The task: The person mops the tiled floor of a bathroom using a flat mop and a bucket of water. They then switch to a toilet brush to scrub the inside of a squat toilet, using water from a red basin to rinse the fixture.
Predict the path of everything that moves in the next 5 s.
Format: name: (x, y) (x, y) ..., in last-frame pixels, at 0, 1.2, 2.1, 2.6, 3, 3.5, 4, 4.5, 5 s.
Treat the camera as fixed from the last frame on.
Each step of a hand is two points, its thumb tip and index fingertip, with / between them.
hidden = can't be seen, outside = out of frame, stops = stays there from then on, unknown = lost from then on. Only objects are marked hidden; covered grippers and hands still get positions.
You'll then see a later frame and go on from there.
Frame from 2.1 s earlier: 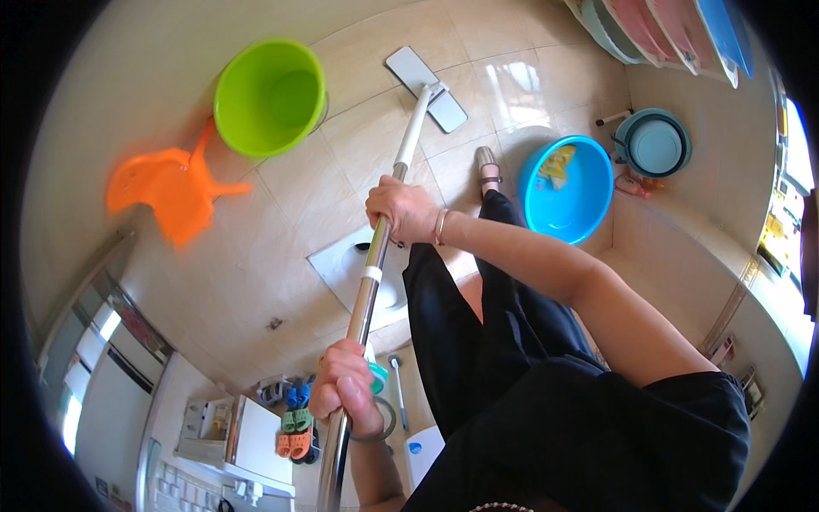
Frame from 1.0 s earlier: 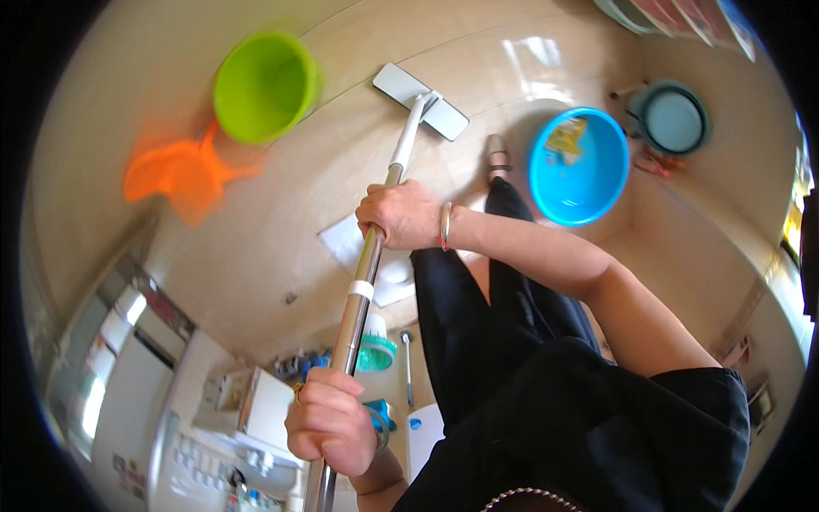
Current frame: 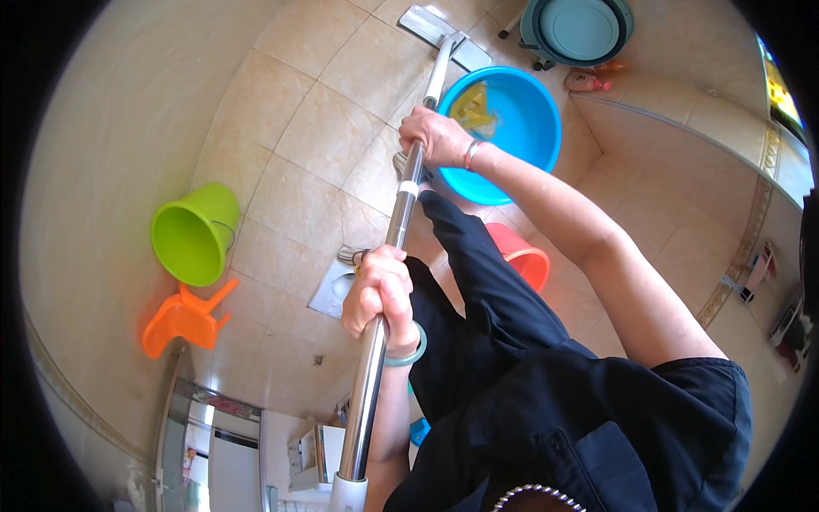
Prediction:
flat mop with metal handle: (407, 192) (317, 405) (300, 348) (300, 348) (300, 348) (300, 348) (300, 348) (292, 398) (252, 377)
lime green plastic bucket: (195, 234) (195, 234) (195, 234) (200, 230) (206, 209) (254, 79) (228, 133) stops
left hand: (388, 277)/(394, 306) (298, 483)/(301, 490) (302, 456)/(266, 461) (271, 286)/(278, 271) (235, 240)/(244, 232) (242, 214)/(248, 205) (279, 330)/(285, 340) (254, 473)/(260, 463) (246, 447)/(251, 445)
right hand: (413, 149)/(412, 149) (297, 381)/(299, 381) (279, 346)/(261, 343) (222, 198)/(228, 182) (237, 169)/(242, 164) (322, 66)/(326, 66) (292, 250)/(276, 229) (274, 377)/(272, 375) (226, 333)/(225, 335)

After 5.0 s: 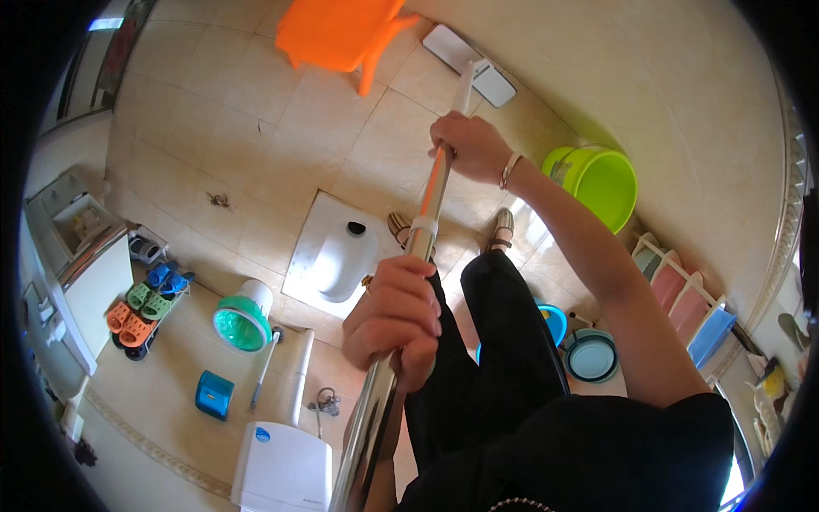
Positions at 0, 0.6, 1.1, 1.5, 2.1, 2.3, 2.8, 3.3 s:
flat mop with metal handle: (425, 227) (384, 260) (285, 338) (254, 344) (239, 312) (223, 310) (179, 252) (159, 330)
left hand: (433, 330)/(423, 333) (332, 329)/(344, 356) (238, 425)/(222, 441) (219, 436)/(197, 441) (188, 370)/(170, 391) (130, 383)/(123, 407) (96, 312)/(98, 342) (99, 373)/(103, 392)
right hand: (449, 152)/(445, 147) (394, 185)/(405, 179) (292, 269)/(304, 261) (244, 264)/(255, 264) (215, 259)/(221, 246) (215, 243)/(220, 229) (199, 187)/(202, 182) (171, 270)/(170, 265)

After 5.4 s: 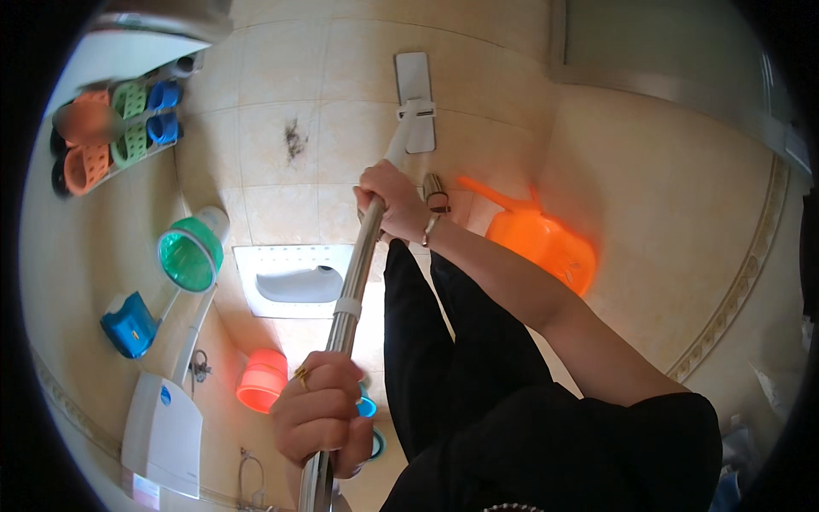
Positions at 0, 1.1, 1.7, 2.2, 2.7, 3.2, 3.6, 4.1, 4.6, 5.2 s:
flat mop with metal handle: (349, 302) (425, 224) (537, 78) (360, 189) (308, 352) (317, 361) (245, 240) (303, 347) (351, 389) (358, 381)
left hand: (377, 404)/(341, 428) (455, 343)/(415, 375) (596, 73)/(587, 72) (377, 266)/(336, 332) (297, 436)/(311, 456) (309, 447)/(320, 461) (215, 335)/(225, 363) (283, 438)/(311, 442) (361, 469)/(378, 472) (367, 447)/(377, 443)
right hand: (370, 202)/(377, 201) (434, 126)/(438, 128) (515, 61)/(521, 58) (367, 110)/(380, 105) (305, 252)/(304, 251) (305, 265)/(303, 263) (253, 163)/(250, 159) (286, 253)/(282, 251) (312, 303)/(311, 297) (327, 330)/(322, 321)

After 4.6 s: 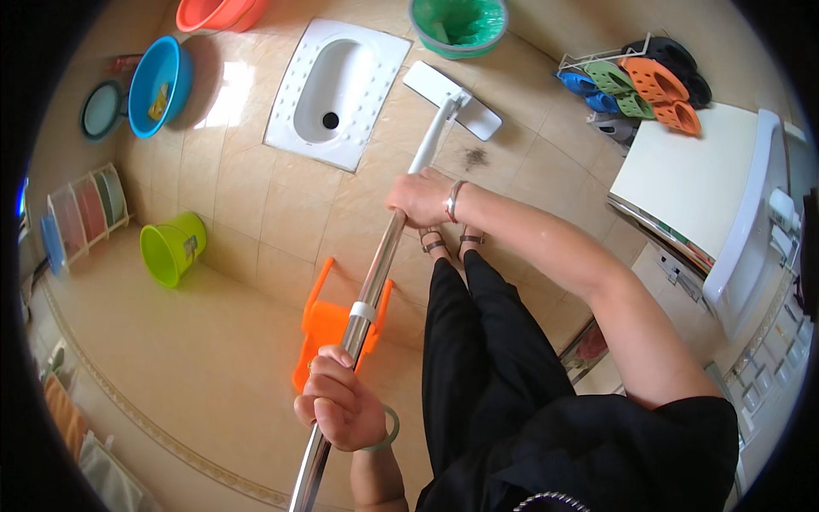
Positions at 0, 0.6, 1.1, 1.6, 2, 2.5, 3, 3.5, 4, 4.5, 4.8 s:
flat mop with metal handle: (365, 307) (334, 283) (436, 352) (390, 356) (459, 345) (498, 327) (514, 258) (547, 310) (601, 204) (494, 261) (444, 327)
left hand: (331, 392)/(338, 411) (297, 346)/(318, 364) (428, 444)/(445, 443) (390, 480)/(421, 454) (472, 428)/(474, 429) (564, 437)/(565, 433) (600, 312)/(623, 332) (620, 381)/(637, 395) (693, 331)/(657, 305) (514, 331)/(507, 360) (438, 400)/(430, 425)
right hand: (404, 214)/(409, 214) (344, 197)/(358, 195) (428, 264)/(438, 264) (370, 290)/(379, 284) (435, 275)/(444, 272) (456, 250)/(472, 245) (452, 185)/(475, 186) (493, 225)/(512, 234) (543, 123)/(557, 139) (487, 184)/(496, 187) (455, 245)/(464, 250)

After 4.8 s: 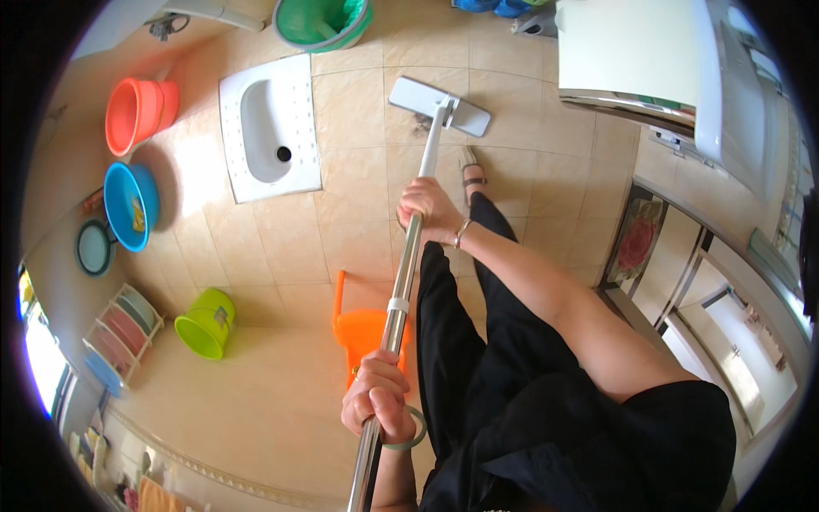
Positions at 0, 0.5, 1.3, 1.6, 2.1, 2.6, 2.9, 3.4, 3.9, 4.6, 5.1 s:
flat mop with metal handle: (399, 302) (455, 253) (415, 249) (325, 265) (338, 259) (318, 219) (321, 223) (433, 201) (297, 248) (401, 182) outside
left hand: (380, 380)/(388, 406) (497, 341)/(469, 360) (442, 315)/(401, 337) (329, 370)/(278, 379) (286, 437)/(261, 376) (286, 393)/(199, 342) (303, 391)/(223, 359) (385, 245)/(348, 266) (205, 310)/(211, 339) (570, 81)/(540, 45) (654, 1)/outside
right hand: (405, 215)/(415, 216) (471, 169)/(485, 175) (444, 179)/(452, 183) (371, 184)/(383, 192) (361, 197)/(372, 208) (362, 133)/(363, 146) (360, 130)/(371, 145) (446, 138)/(461, 143) (346, 172)/(349, 170) (462, 100)/(462, 119) (520, 63)/(513, 80)

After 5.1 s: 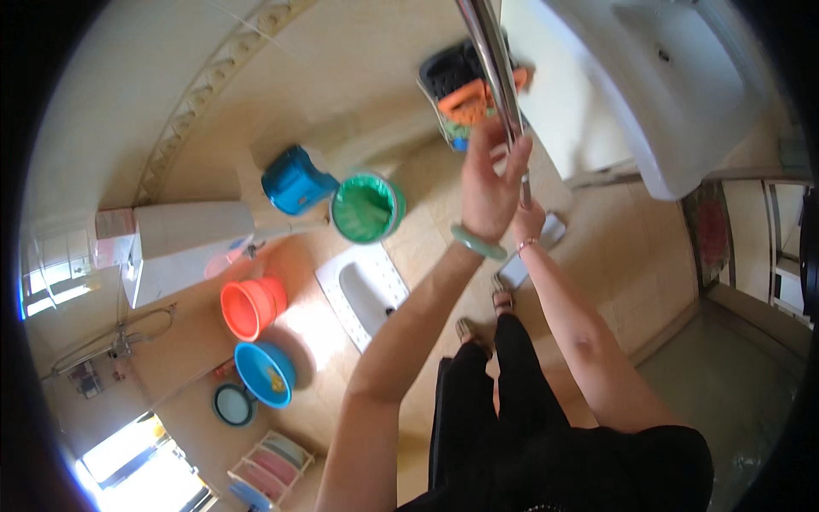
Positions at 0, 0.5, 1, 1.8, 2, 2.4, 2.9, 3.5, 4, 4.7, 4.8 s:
flat mop with metal handle: (507, 109) (484, 97) (559, 143) (549, 230) (549, 230) (549, 230) (549, 230) (549, 230) (549, 230) (420, 270) (423, 292)
dark clump of hair and dirt: (464, 229) (464, 229) (464, 229) (464, 229) (461, 232) (464, 239) (449, 249) (362, 212) hidden hidden hidden
left hand: (530, 146)/(508, 119) (490, 134)/(456, 91) (447, 183)/(431, 152) (456, 260)/(455, 253) (463, 255)/(459, 248) (467, 253)/(463, 246) (437, 257)/(447, 253) (351, 235)/(360, 230) (400, 239)/(404, 235) (361, 281)/(359, 264) (356, 315)/(367, 328)
right hand: (514, 194)/(518, 209) (499, 187)/(510, 189) (506, 190)/(526, 182) (471, 241)/(483, 223) (464, 241)/(469, 220) (471, 240)/(470, 235) (450, 251)/(452, 248) (367, 211)/(375, 209) (507, 233)/(519, 236) (465, 260)/(466, 262) (463, 270)/(467, 271)

